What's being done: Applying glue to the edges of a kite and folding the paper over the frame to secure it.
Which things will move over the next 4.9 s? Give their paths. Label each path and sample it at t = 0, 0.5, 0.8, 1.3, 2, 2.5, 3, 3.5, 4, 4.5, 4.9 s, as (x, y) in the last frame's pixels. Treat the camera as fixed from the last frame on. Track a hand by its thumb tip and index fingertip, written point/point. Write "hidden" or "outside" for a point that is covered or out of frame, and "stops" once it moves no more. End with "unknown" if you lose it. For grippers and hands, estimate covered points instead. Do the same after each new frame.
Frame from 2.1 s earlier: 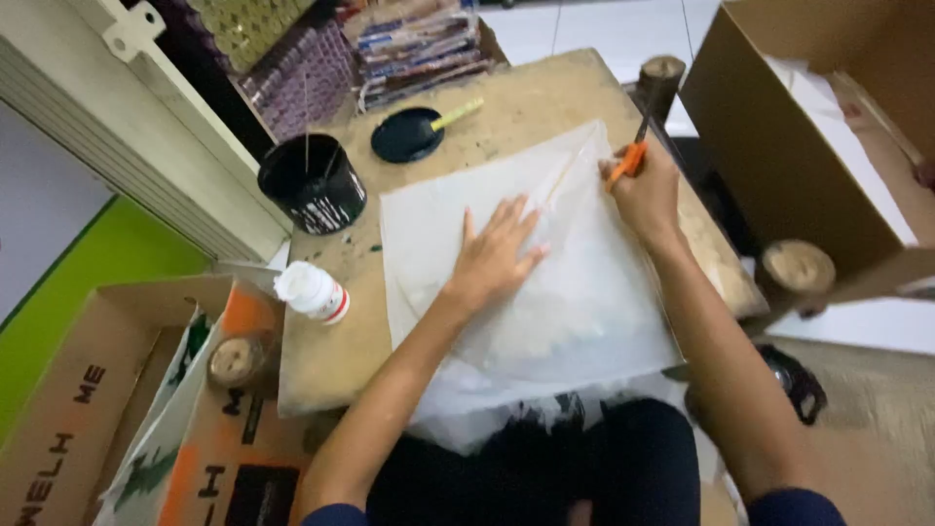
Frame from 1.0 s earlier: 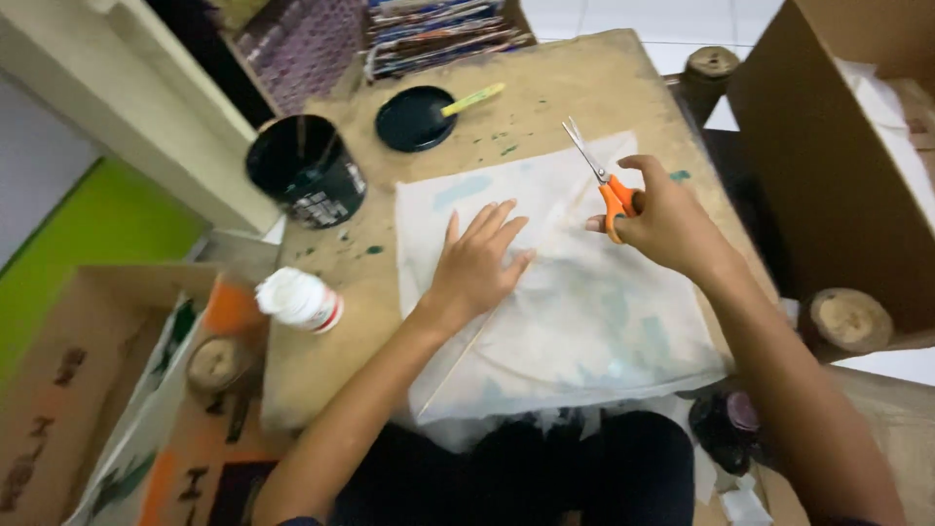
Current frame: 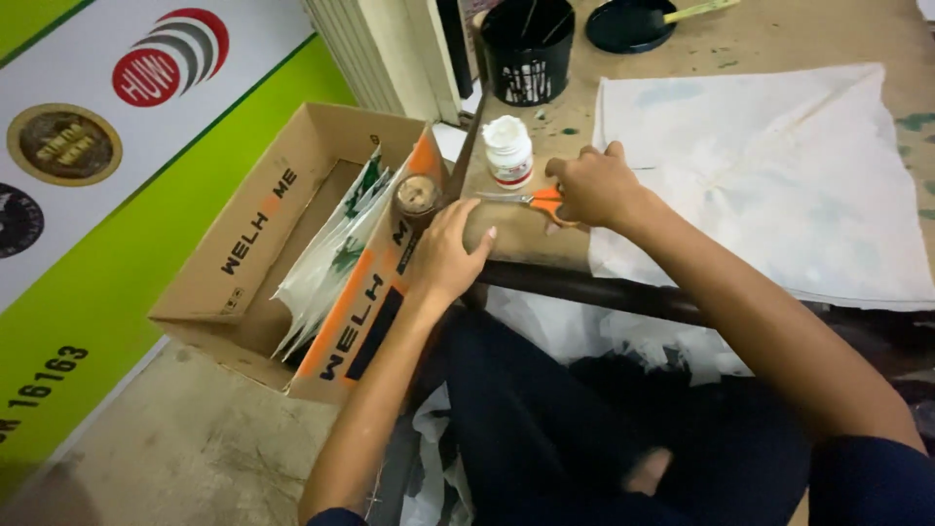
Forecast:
orange-handled scissors: (536, 200) (525, 195) (526, 188) (531, 184) (522, 182) stops
white paper kite with bamboo frame: (752, 183) (752, 183) (752, 183) (752, 183) (752, 183) (752, 183) (724, 192) (727, 190) (748, 174) (766, 132) (756, 147)
left hand: (491, 231)/(478, 201) (487, 202)/(480, 186) (485, 191)/(483, 193) (488, 180)/(485, 185) (476, 184)/(480, 182) (608, 217)/(603, 200) (707, 192)/(703, 166) (661, 188)/(657, 173) (639, 203)/(640, 180) (654, 193)/(644, 160) (652, 181)/(632, 162)
right hand: (560, 211)/(553, 175) (560, 205)/(561, 183) (564, 192)/(557, 172) (569, 189)/(562, 170) (559, 174)/(542, 158) (693, 199)/(683, 191) (756, 279)/(751, 247) (728, 287)/(720, 245) (751, 249)/(737, 223) (700, 190)/(693, 146) (801, 181)/(789, 145)

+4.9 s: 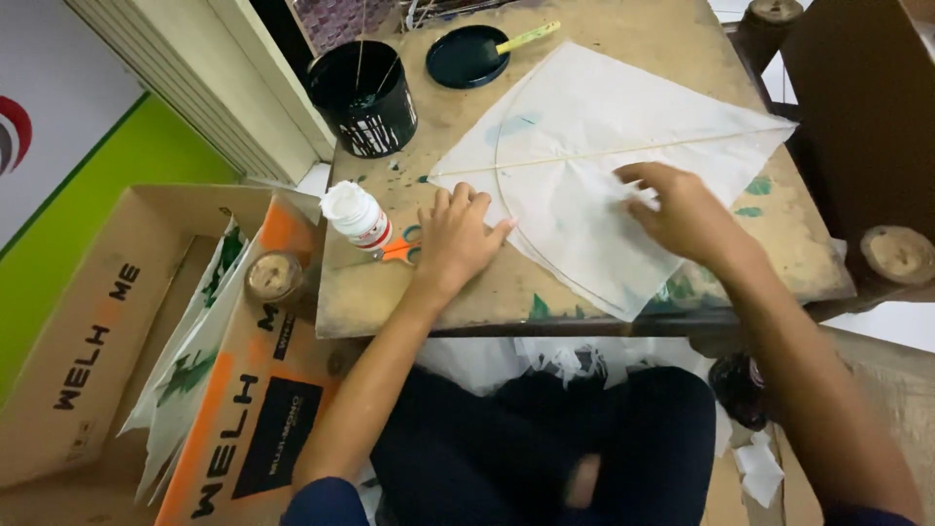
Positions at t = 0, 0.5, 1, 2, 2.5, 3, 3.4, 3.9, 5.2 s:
white paper kite with bamboo frame: (606, 164) (614, 161) (638, 179) (657, 167) (662, 143) (655, 147) (632, 144) (610, 159) (600, 158)
left hand: (509, 223)/(490, 205) (536, 208)/(509, 189) (521, 183)/(517, 163) (528, 204)/(512, 188) (522, 211)/(514, 191) (545, 201)/(565, 181) (533, 195)/(523, 204) (533, 188)/(530, 161) (521, 199)/(529, 170)
right hand: (636, 206)/(619, 173) (683, 191)/(680, 153) (680, 235)/(670, 191) (761, 257)/(761, 223) (663, 249)/(658, 211) (674, 215)/(661, 184) (632, 211)/(619, 173) (599, 182)/(591, 144) (586, 190)/(583, 158)

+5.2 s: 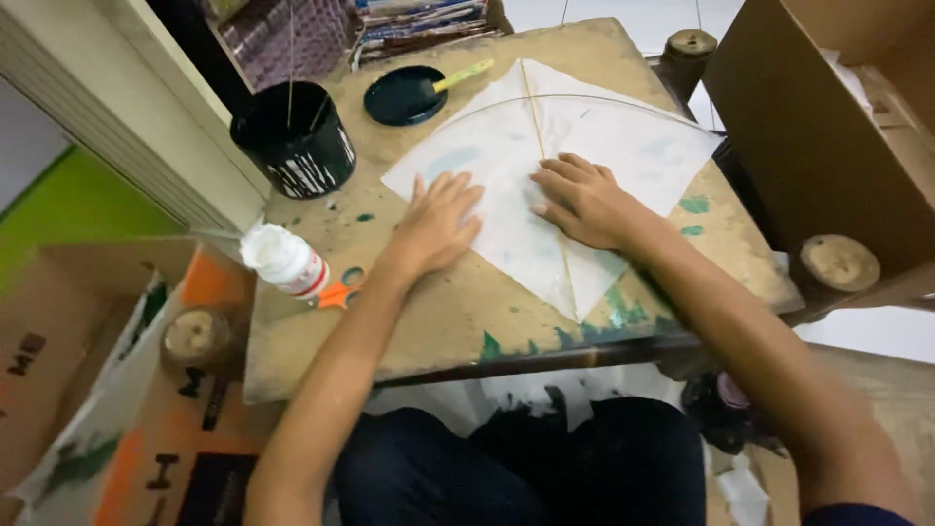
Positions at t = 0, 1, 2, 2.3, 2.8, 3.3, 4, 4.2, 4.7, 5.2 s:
white glue jar with red label: (285, 262) (285, 262) (285, 262) (301, 263) (321, 241) (399, 169) (434, 186) stops
left hand: (476, 222)/(482, 192) (481, 223)/(484, 200) (277, 270)/(240, 230) (300, 293)/(261, 241) (324, 262)/(306, 222) (413, 201)/(404, 142) (433, 215)/(439, 164) (436, 209)/(439, 161) stops
right hand: (539, 208)/(535, 176) (538, 203)/(542, 210) (307, 250)/(291, 237) (299, 253)/(287, 248) (366, 240)/(325, 223) (451, 190)/(431, 172) (480, 230)/(462, 201) (483, 234)/(460, 200) (480, 233)/(454, 195) (474, 233)/(450, 208)

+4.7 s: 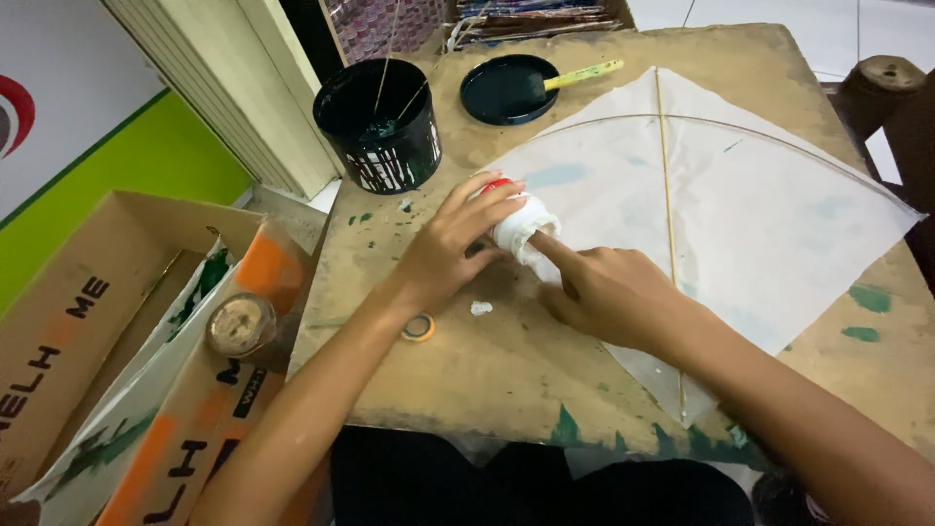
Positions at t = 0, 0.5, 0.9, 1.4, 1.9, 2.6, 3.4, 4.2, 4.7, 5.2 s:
left hand: (517, 254)/(527, 201) (520, 255)/(528, 202) (521, 248)/(535, 205) (515, 243)/(540, 208) (521, 247)/(545, 213) (517, 253)/(528, 203) (518, 252)/(529, 199) (517, 250)/(509, 183) (516, 252)/(516, 190) (512, 250)/(514, 191)
right hand: (561, 289)/(537, 234) (556, 291)/(530, 251) (571, 292)/(553, 242) (570, 295)/(557, 252) (568, 295)/(563, 258) (568, 278)/(545, 239) (562, 277)/(544, 251) (566, 263)/(539, 231) (564, 267)/(538, 239) (561, 267)/(537, 241)

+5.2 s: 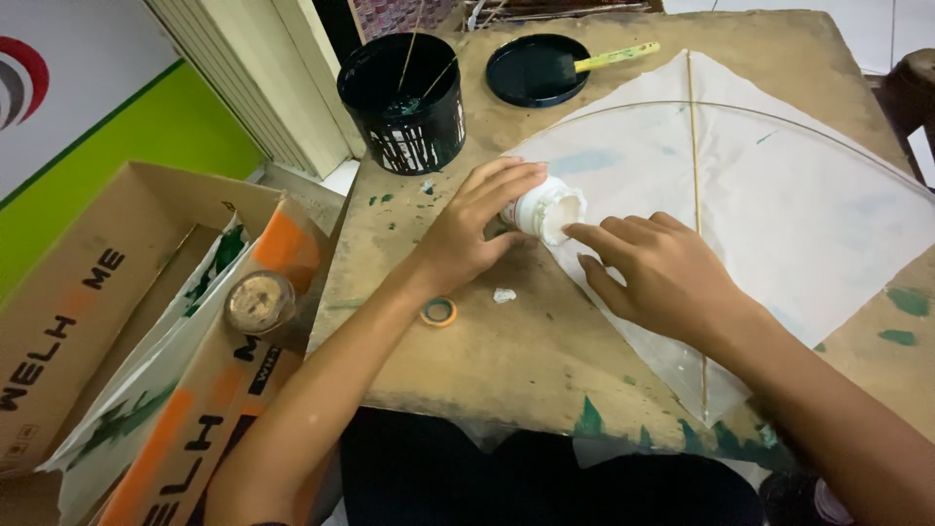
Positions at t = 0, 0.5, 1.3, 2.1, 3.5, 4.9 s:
white paper kite with bamboo frame: (701, 212) (701, 212) (701, 212) (734, 223) (707, 210) (702, 204)
white glue jar with red label: (544, 207) (540, 199) (429, 203) (392, 203) stops
left hand: (540, 237)/(548, 176) (546, 235)/(541, 164) (455, 214)/(388, 140) (566, 228)/(575, 214) (489, 265)/(505, 234) (497, 258)/(502, 229)
right hand: (591, 256)/(567, 229) (598, 248)/(577, 218) (540, 277)/(525, 197) (656, 321)/(631, 258) (540, 277)/(519, 226) (546, 283)/(537, 233)

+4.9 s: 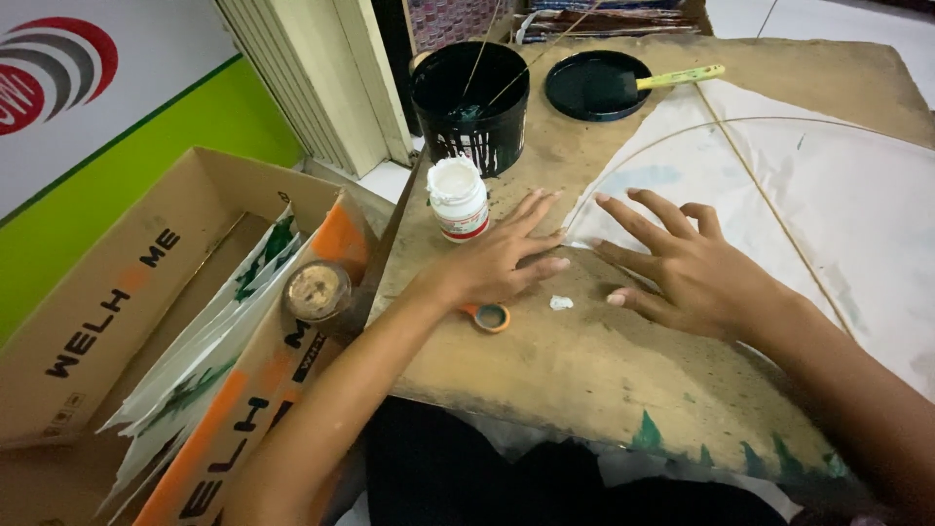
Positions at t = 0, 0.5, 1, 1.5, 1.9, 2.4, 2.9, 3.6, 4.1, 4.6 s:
white paper kite with bamboo frame: (774, 226) (772, 225) (778, 234) (780, 225) (779, 222) (791, 237) (794, 241) (792, 238) (792, 240) (787, 228)
left hand: (562, 265)/(560, 238) (563, 263)/(563, 239) (560, 259)/(568, 242) (562, 259)/(562, 242) (583, 287)/(560, 234) (588, 294)/(561, 237) (575, 285)/(561, 241) (576, 276)/(564, 241) (578, 281)/(560, 244) (588, 286)/(554, 240)
right hand: (611, 294)/(599, 244) (607, 302)/(596, 257) (590, 303)/(568, 237) (625, 298)/(600, 252) (628, 316)/(614, 270) (600, 311)/(581, 248) (610, 317)/(595, 253) (582, 303)/(577, 245) (638, 327)/(619, 260) (685, 335)/(659, 280)

